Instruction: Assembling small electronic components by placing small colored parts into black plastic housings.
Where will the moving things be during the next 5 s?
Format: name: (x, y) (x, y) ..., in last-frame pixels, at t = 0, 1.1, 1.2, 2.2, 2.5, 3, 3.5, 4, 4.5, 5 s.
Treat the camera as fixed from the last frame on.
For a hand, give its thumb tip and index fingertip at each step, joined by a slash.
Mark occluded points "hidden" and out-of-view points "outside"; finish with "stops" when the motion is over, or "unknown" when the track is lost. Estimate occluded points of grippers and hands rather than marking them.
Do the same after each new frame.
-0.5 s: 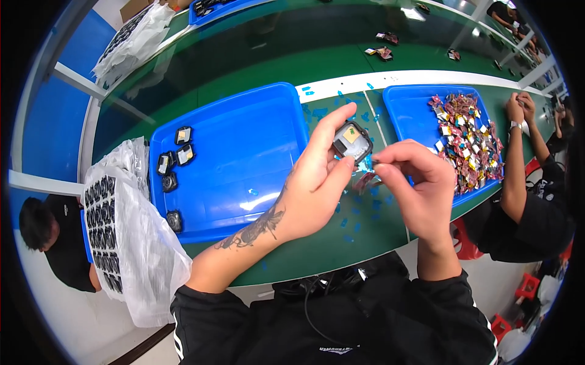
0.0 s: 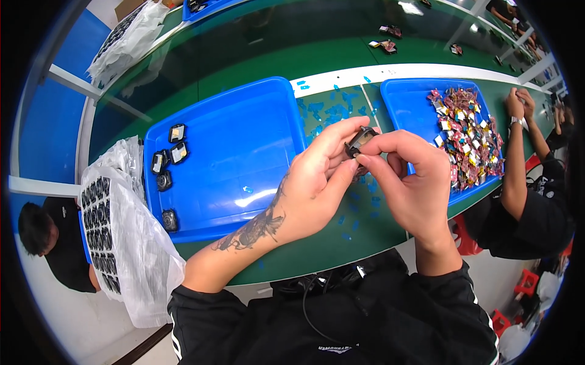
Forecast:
black plastic housing: (362, 141) (366, 147) (363, 144) (373, 167) (369, 167) (358, 163) (360, 163) (342, 142) hidden hidden
small red circuit board with silver and yellow battery: hidden (366, 187) (362, 176) (378, 174) (375, 173) (369, 162) (361, 168) (344, 145) hidden hidden
left hand: (356, 162)/(359, 117) (352, 154)/(358, 116) (350, 148)/(355, 109) (367, 192)/(371, 178) (362, 187)/(367, 178) (362, 181)/(365, 132) (362, 183)/(364, 137) (358, 162)/(346, 116) unknown
right hand: (367, 159)/(370, 148) (369, 174)/(388, 159) (369, 180)/(389, 162) (391, 175)/(393, 169) (380, 180)/(385, 159) (376, 172)/(391, 143) (375, 169)/(388, 131) (374, 157)/(384, 118) unknown

